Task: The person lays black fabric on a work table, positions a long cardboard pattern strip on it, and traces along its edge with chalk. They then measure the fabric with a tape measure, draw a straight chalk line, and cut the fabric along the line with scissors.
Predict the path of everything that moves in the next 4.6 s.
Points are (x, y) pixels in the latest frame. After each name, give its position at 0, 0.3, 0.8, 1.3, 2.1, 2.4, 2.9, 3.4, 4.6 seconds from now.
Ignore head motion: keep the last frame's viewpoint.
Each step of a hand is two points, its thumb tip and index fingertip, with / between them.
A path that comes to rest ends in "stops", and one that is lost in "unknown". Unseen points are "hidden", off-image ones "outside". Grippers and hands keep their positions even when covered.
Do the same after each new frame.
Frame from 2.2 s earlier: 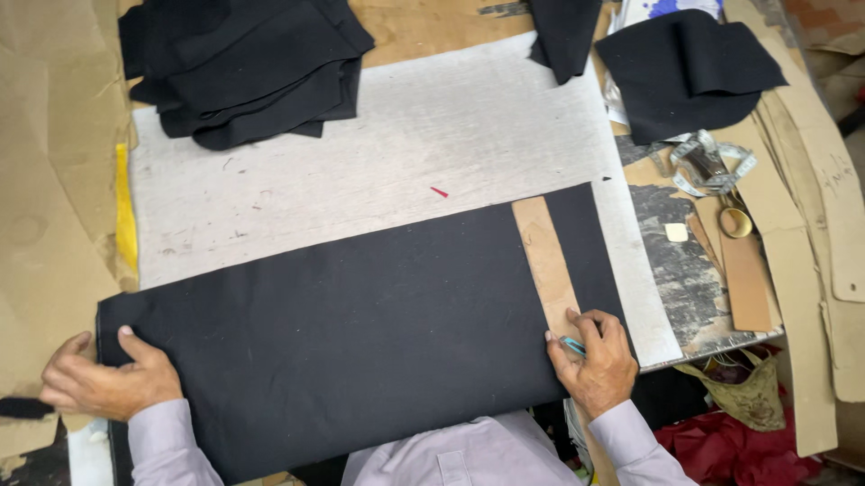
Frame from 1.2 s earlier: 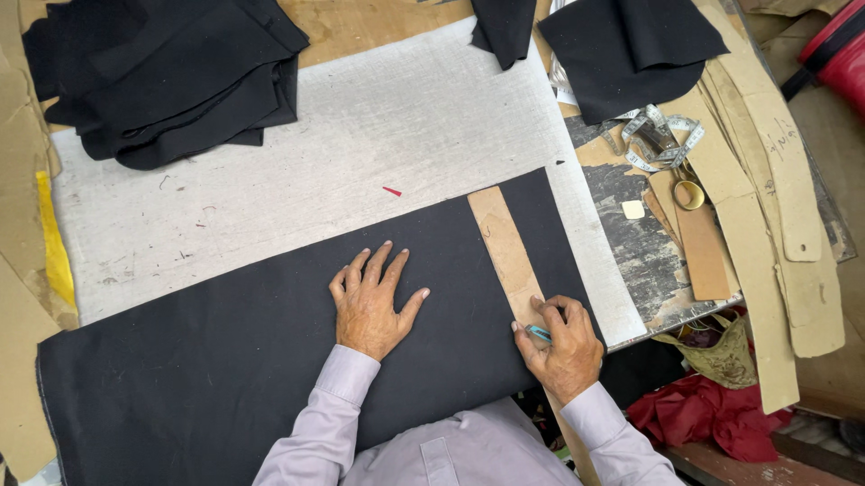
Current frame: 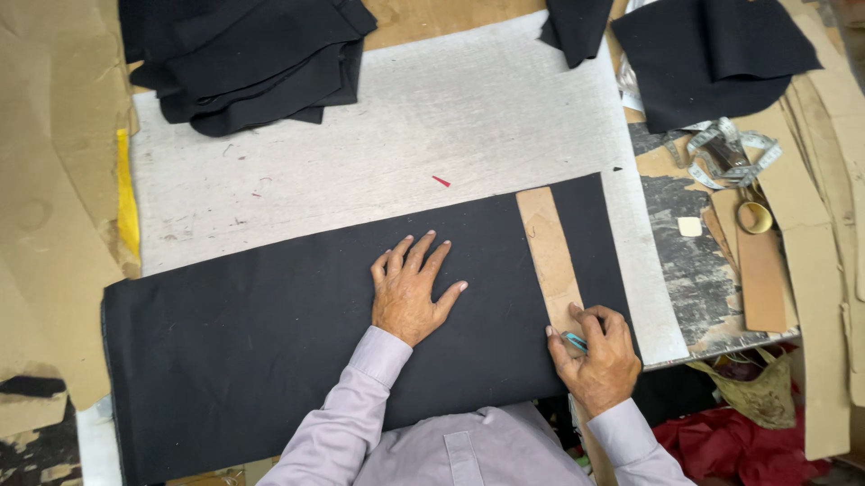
long cardboard pattern strip: (565, 317) (566, 326) (569, 328) (579, 345) (580, 342) (580, 343) (580, 343) (578, 343) (539, 357)
white tailor's chalk: (689, 227) (689, 227) (689, 227) (689, 227) (610, 289) (595, 294) (589, 294) (587, 293) (547, 442)
blue pen-like tool: (576, 342) (574, 342) (574, 345) (682, 272) (705, 282) stops
left hand: (463, 286)/(446, 245) (495, 276)/(480, 232) (556, 284)/(543, 221) (556, 287)/(544, 224) (556, 287)/(543, 224) (555, 287)/(543, 225) (556, 287)/(543, 225) (556, 286)/(542, 224) (409, 339)/(394, 277)
right hand: (552, 330)/(573, 312) (551, 330)/(573, 313) (554, 334)/(575, 314) (663, 269)/(686, 267) (618, 291)/(608, 278) (600, 297)/(593, 284) (600, 294)/(588, 288) (604, 295)/(586, 286) (545, 451)/(547, 432)

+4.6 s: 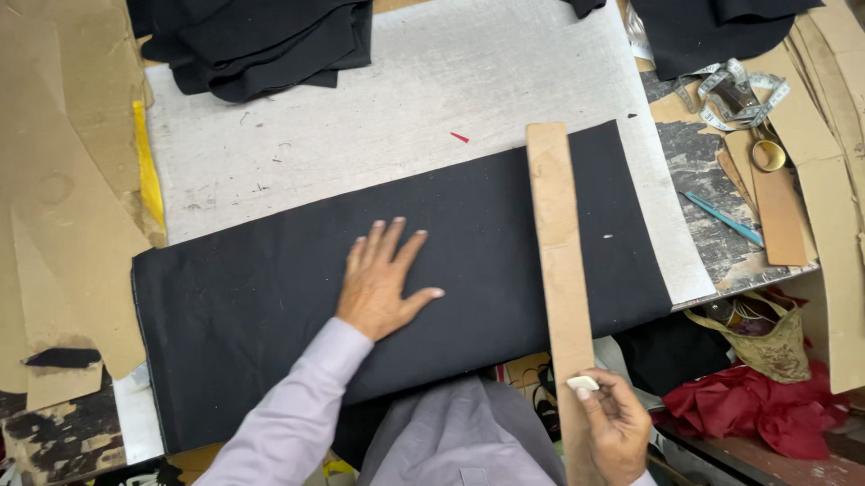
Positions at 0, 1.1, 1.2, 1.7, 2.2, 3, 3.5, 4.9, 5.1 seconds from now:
long cardboard pattern strip: (568, 304) (431, 364) (431, 361) (429, 358) (429, 354) (431, 350) stops
white tailor's chalk: (582, 383) (451, 415) (450, 413) (451, 414) (466, 380) (428, 291) (425, 291) (475, 454) (479, 463)
left hand: (440, 291)/(420, 231) (382, 237)/(362, 192) (382, 236)/(364, 189) (379, 237)/(366, 192) (379, 236)/(365, 191) (379, 235)/(365, 192) (379, 235)/(365, 193) (380, 237)/(365, 194) (378, 235)/(355, 189)
right hand: (581, 393)/(582, 375) (451, 419)/(446, 405) (450, 418)/(445, 403) (450, 419)/(446, 406) (469, 379)/(462, 366) (439, 288)/(425, 283) (435, 288)/(423, 283) (478, 458)/(470, 445) (491, 462)/(481, 450)

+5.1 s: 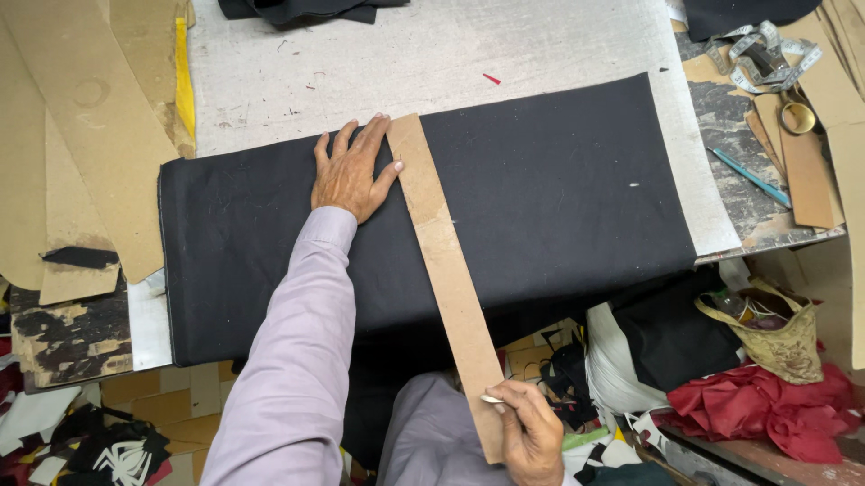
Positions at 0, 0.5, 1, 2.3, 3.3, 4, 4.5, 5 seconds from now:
long cardboard pattern strip: (453, 283) (462, 273) (505, 234) (511, 232) (526, 226) (522, 225) (513, 219) (509, 221)
white tailor's chalk: (492, 398) (637, 273) (666, 202) (675, 203) (672, 204) (671, 204) (511, 192) (353, 228)
left hand: (406, 161)/(387, 114) (323, 227)/(316, 207) (396, 284)/(377, 237) (396, 283)/(387, 258) (396, 276)/(390, 256) (397, 272)/(391, 252) (392, 273)/(397, 250) (387, 275)/(393, 259)
right hand: (503, 400)/(494, 386) (638, 282)/(630, 272) (661, 202)/(664, 195) (676, 206)/(673, 199) (671, 202)/(672, 202) (672, 203)/(672, 202) (519, 198)/(511, 186) (362, 227)/(347, 218)

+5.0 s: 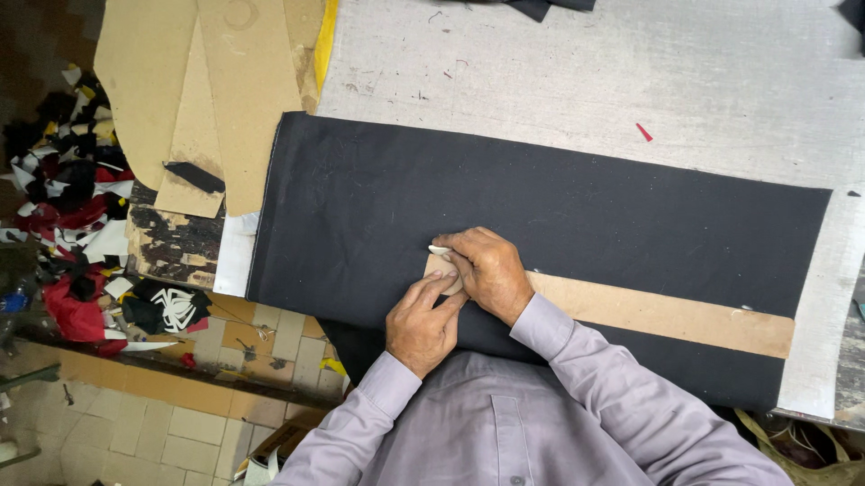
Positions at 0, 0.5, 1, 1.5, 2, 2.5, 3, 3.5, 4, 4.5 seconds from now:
long cardboard pattern strip: (595, 304) (599, 302) (584, 301) (581, 302) (604, 302) (478, 283) (430, 270) (426, 268) (421, 266) (414, 264)
white tailor's chalk: (441, 250) (489, 256) (700, 297) (819, 322) (801, 331) (653, 307) (604, 304) (601, 301) (490, 262) (443, 249)
left hand: (454, 301)/(465, 289) (457, 300)/(472, 286) (457, 299)/(471, 289) (456, 299)/(466, 292) (461, 298)/(469, 284) (345, 279)/(347, 264) (309, 269)/(306, 251) (307, 268)/(303, 250) (321, 265)/(305, 250) (325, 261)/(305, 251)
right hand: (449, 251)/(438, 238) (498, 263)/(491, 256) (711, 305)/(705, 298) (837, 326)/(832, 318) (791, 337)/(801, 335) (658, 313)/(666, 310) (606, 306)/(616, 297) (603, 303)/(611, 296) (498, 267)/(499, 256) (450, 250)/(449, 239)

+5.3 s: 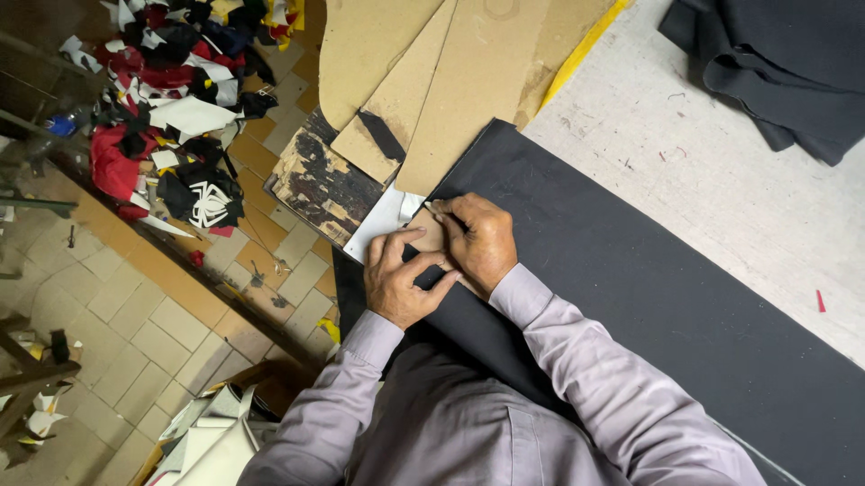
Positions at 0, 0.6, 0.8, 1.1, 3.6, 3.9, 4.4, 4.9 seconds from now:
long cardboard pattern strip: (466, 277) (478, 288) (537, 315) (536, 320) (850, 274) stops
white tailor's chalk: (432, 208) (443, 207) (531, 238) (758, 329) outside stops
white tape measure: hidden hidden hidden hidden outside outside (751, 396) (737, 399)
left hand: (454, 272)/(442, 258) (454, 272)/(442, 257) (455, 271)/(444, 256) (451, 273)/(442, 258) (524, 242)/(494, 210) (557, 290)/(543, 261) (574, 369)/(584, 347) (582, 320)/(586, 305)
right hand: (443, 215)/(439, 204) (453, 215)/(452, 201) (541, 251)/(544, 233) (769, 335)/(780, 321) outside outside (792, 467)/(822, 470) outside

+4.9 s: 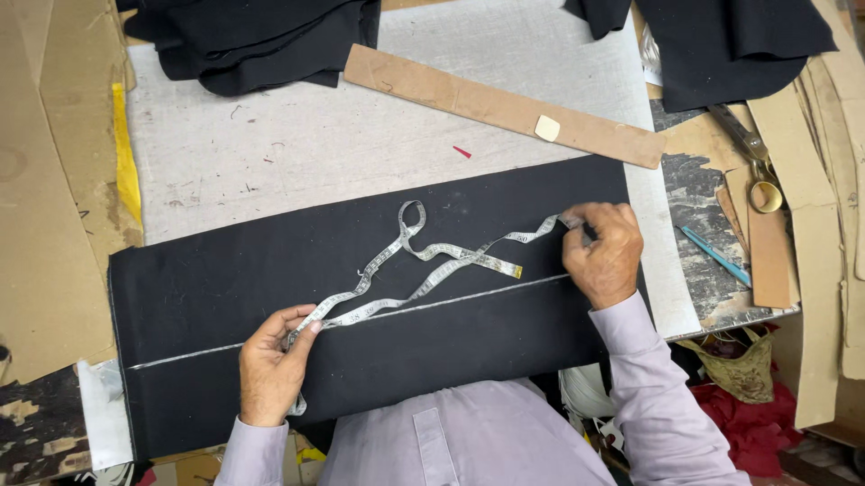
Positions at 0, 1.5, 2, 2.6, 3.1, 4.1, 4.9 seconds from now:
white tape measure: (439, 274) (411, 305) (408, 313) (371, 327) (340, 328) (409, 281) (441, 305)
left hand: (313, 322)/(311, 306) (310, 402)/(311, 380) (251, 386)/(259, 380) (134, 299)/(104, 295) (117, 295)/(101, 294) (132, 296)/(122, 290) (136, 299)/(127, 293)
right hand: (573, 228)/(567, 218) (365, 347)/(353, 365) (292, 392)/(271, 341) (252, 283)/(250, 286) (250, 284)/(250, 275) (408, 251)/(400, 248) (446, 242)/(441, 237)

